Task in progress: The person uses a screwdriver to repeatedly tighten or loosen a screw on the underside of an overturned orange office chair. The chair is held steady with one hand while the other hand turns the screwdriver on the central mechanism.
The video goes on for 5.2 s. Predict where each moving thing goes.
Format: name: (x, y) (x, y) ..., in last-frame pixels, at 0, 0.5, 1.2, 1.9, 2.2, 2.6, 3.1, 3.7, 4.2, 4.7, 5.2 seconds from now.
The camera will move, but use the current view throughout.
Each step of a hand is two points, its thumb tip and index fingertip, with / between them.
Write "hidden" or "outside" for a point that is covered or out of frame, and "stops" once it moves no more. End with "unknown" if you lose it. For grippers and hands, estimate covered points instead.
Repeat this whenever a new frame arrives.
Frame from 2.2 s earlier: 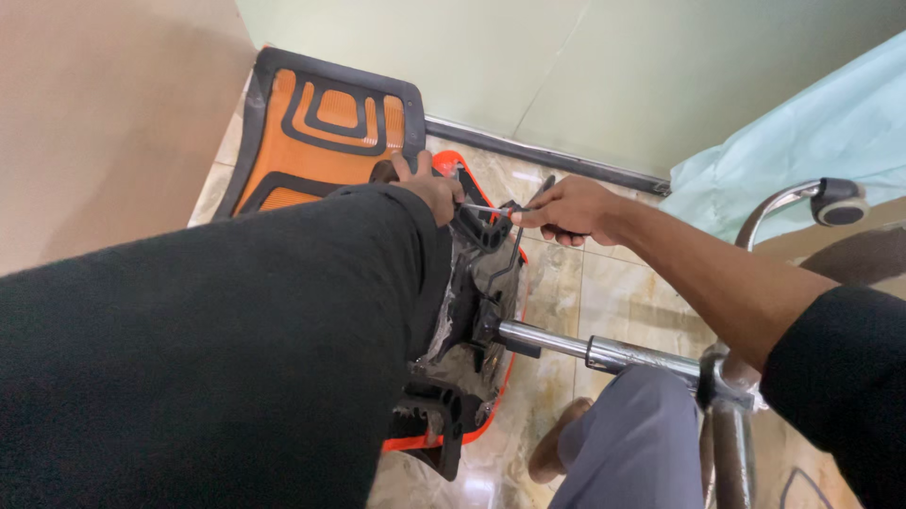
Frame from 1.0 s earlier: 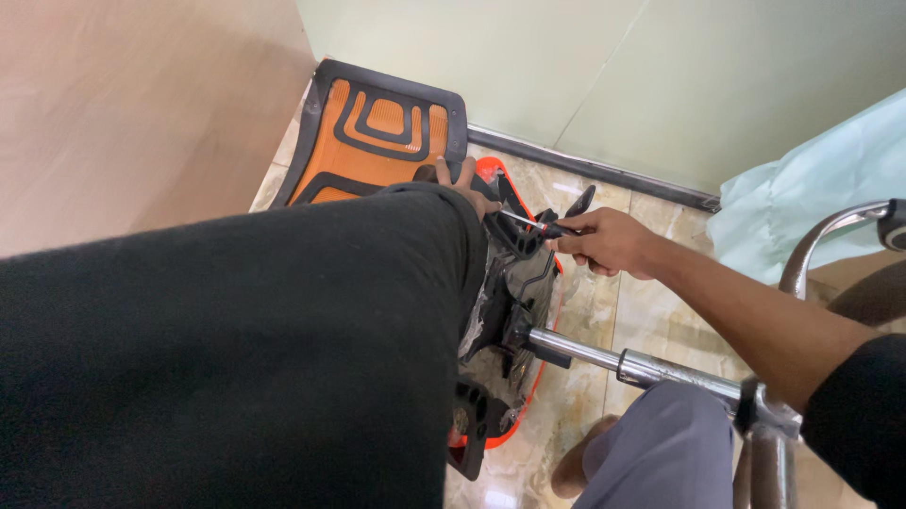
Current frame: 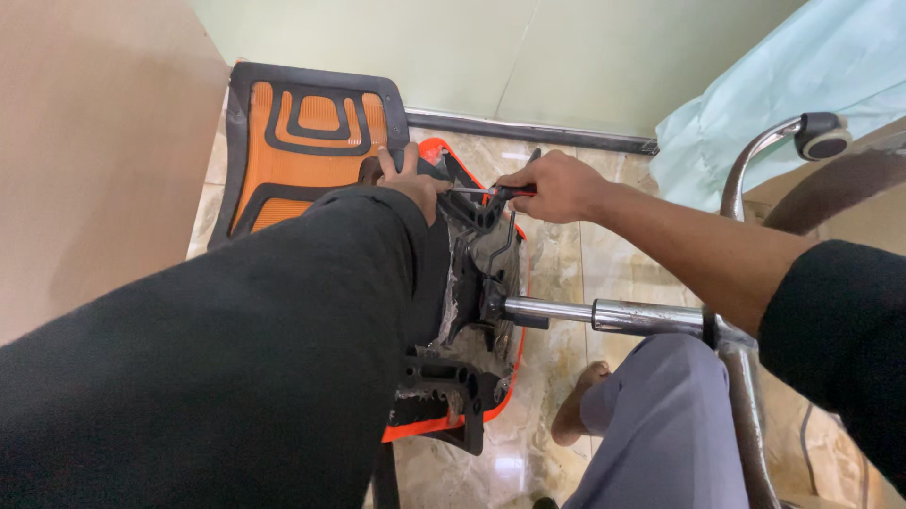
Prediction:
red and black screwdriver: (505, 192) (499, 190) (500, 196) (501, 203) (498, 196) (501, 203) (512, 196) (494, 300) (490, 307) (488, 317) (482, 321)
left hand: (425, 216)/(451, 188) (424, 210)/(448, 183) (417, 216)/(441, 189) (418, 216)/(441, 193) (417, 223)/(438, 199) (418, 219)/(445, 189) (431, 318)/(431, 297) (429, 302)/(426, 291) (413, 332)/(424, 313) (416, 352)/(432, 307) (413, 345)/(432, 311)
right hand: (516, 204)/(497, 183) (513, 202)/(506, 202) (500, 216)/(528, 223) (502, 213)/(512, 223) (513, 224)/(528, 207) (505, 217)/(519, 222) (523, 210)/(509, 194) (511, 316)/(506, 296) (512, 322)/(505, 315) (509, 324)/(506, 324) (501, 340)/(499, 318)

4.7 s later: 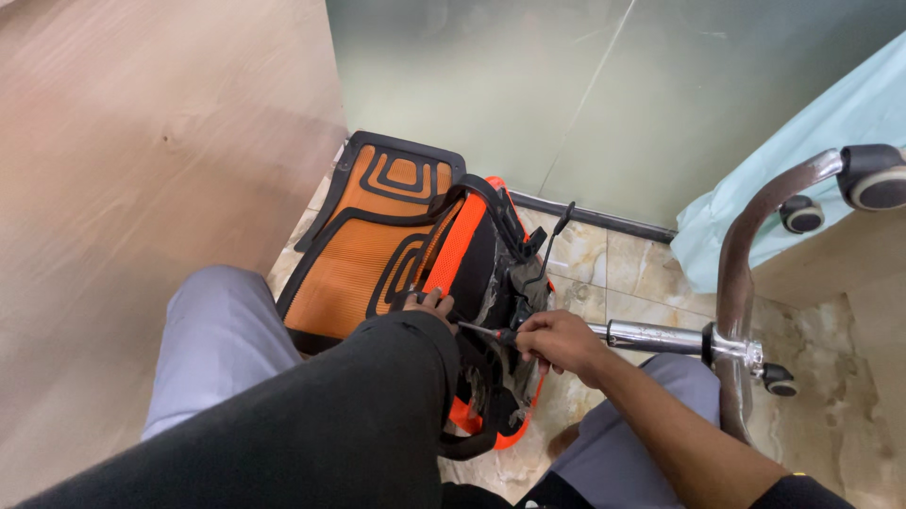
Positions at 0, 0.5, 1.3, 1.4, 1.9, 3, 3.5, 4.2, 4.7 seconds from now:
red and black screwdriver: (507, 336) (502, 337) (516, 336) (518, 338) (549, 340) (530, 349) (522, 346) (515, 348) (509, 344)
left hand: (438, 361)/(458, 329) (436, 357)/(456, 334) (457, 340)/(466, 321) (462, 342)/(468, 323) (462, 348)/(469, 326) (446, 346)/(456, 328) (460, 344)/(460, 341) (422, 348)/(449, 336) (429, 355)/(449, 341)
right hand: (524, 344)/(520, 346) (515, 354)/(515, 339) (529, 349)/(524, 336) (532, 348)/(529, 341) (557, 353)/(557, 349) (538, 355)/(535, 355) (538, 353)/(531, 346) (534, 364)/(525, 351) (524, 359)/(518, 341)

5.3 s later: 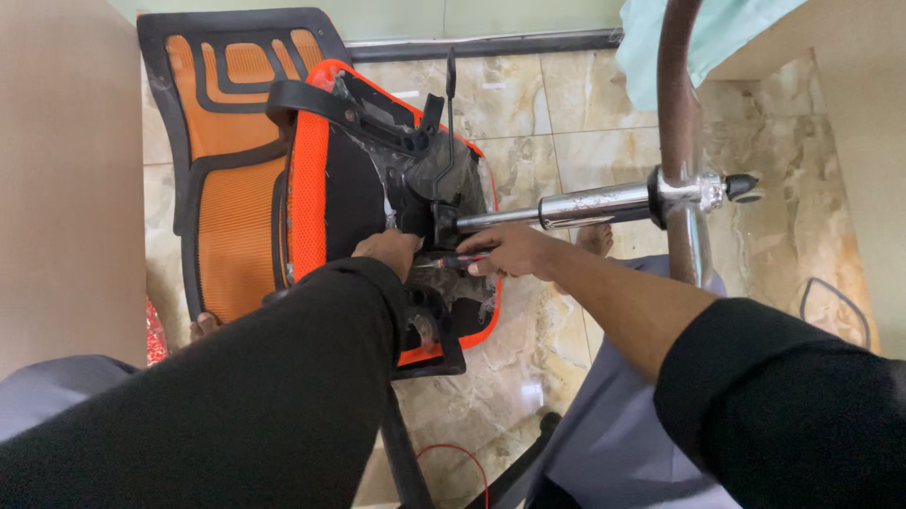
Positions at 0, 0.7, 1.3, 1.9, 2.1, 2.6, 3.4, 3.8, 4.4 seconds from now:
red and black screwdriver: (456, 262) (458, 260) (455, 262) (454, 258) (452, 271) (457, 270) (452, 262) (458, 238) (457, 245)
right hand: (472, 275)/(460, 254) (480, 271)/(463, 252) (476, 272)/(464, 255) (471, 274)/(463, 259) (471, 283)/(461, 263) (453, 290)/(480, 291) (454, 274)/(459, 252) (460, 252)/(480, 255) (464, 265)/(487, 265)

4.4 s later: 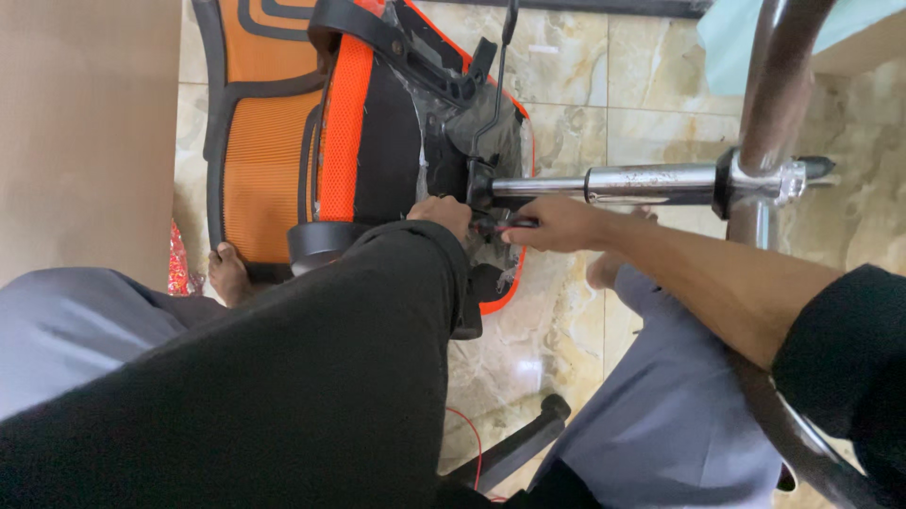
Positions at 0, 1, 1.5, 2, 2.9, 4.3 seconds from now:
left hand: (452, 230)/(453, 223) (474, 222)/(478, 214) (491, 241)/(491, 222) (485, 234)/(489, 227) (490, 248)/(479, 231) (461, 230)/(466, 226)
right hand: (507, 242)/(529, 246) (495, 228)/(508, 241) (508, 229)/(513, 246) (501, 248)/(505, 231) (505, 248)/(522, 256) (508, 250)/(517, 232)

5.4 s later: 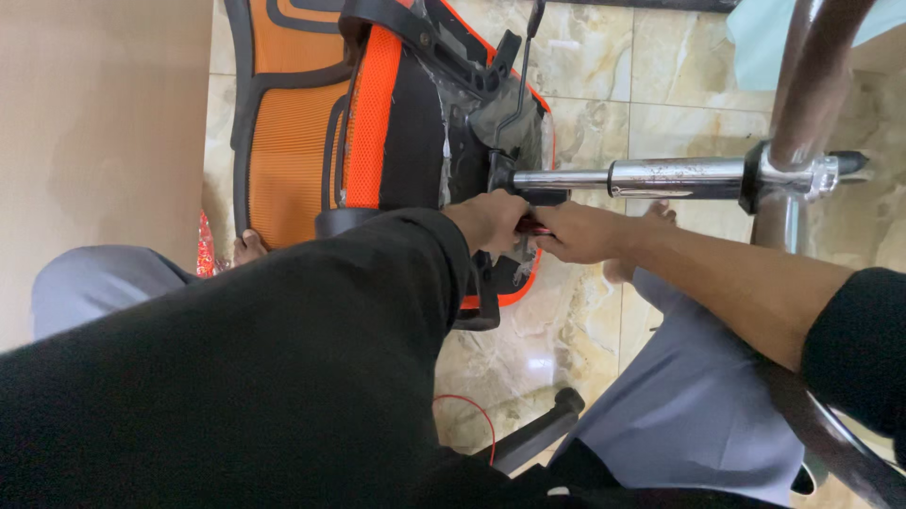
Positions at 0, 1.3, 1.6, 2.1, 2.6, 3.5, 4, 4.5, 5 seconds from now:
red and black screwdriver: (529, 226) (532, 228) (522, 209) (523, 222) (525, 243) (540, 209) (546, 206) (517, 204) (520, 210)
left hand: (514, 240)/(519, 222) (498, 214)/(480, 211) (515, 222)/(490, 217) (508, 224)/(488, 217) (490, 208)/(499, 208) (516, 190)/(514, 197) (512, 227)/(524, 195) (464, 208)/(462, 208) (464, 207)/(458, 200)
right hand: (528, 241)/(521, 225) (551, 245)/(549, 233) (538, 212)/(538, 207) (547, 233)/(548, 224) (549, 268)/(555, 262) (567, 221)/(573, 216) (571, 182)/(566, 213) (553, 202)/(545, 199) (550, 212)/(542, 200)

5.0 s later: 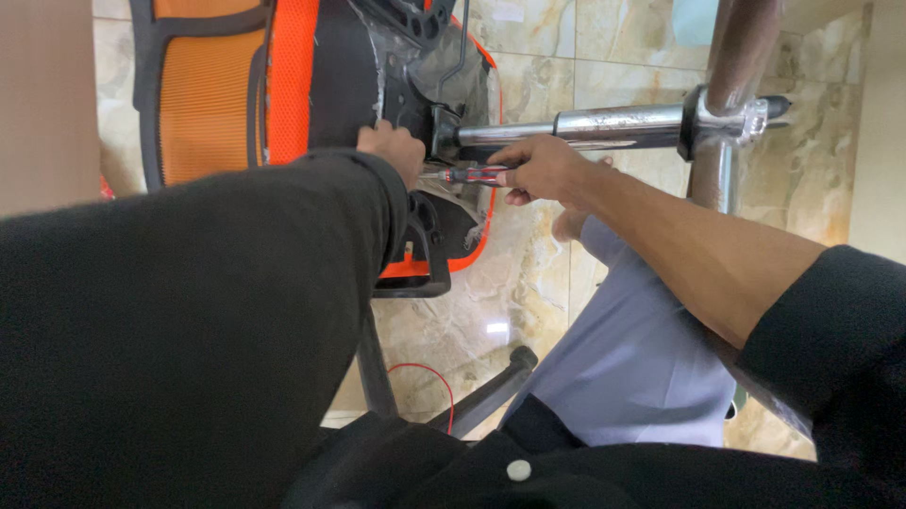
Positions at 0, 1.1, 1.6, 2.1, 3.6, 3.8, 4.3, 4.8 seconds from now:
red and black screwdriver: (469, 175) (459, 191) (467, 202) (465, 195) (470, 184) stops
left hand: (410, 173)/(404, 166) (405, 171)/(410, 165) (404, 168)/(408, 166) (399, 174)/(404, 169) (451, 162)/(443, 175) (458, 161)/(468, 169) (446, 161)/(442, 170) (411, 173)/(398, 165)
right hand: (499, 177)/(490, 164) (478, 196)/(474, 206) (466, 191)/(475, 220) (470, 189)/(479, 207) (477, 205)/(485, 186) (476, 195)/(479, 191) (473, 197)/(468, 173) (474, 199)/(470, 176)

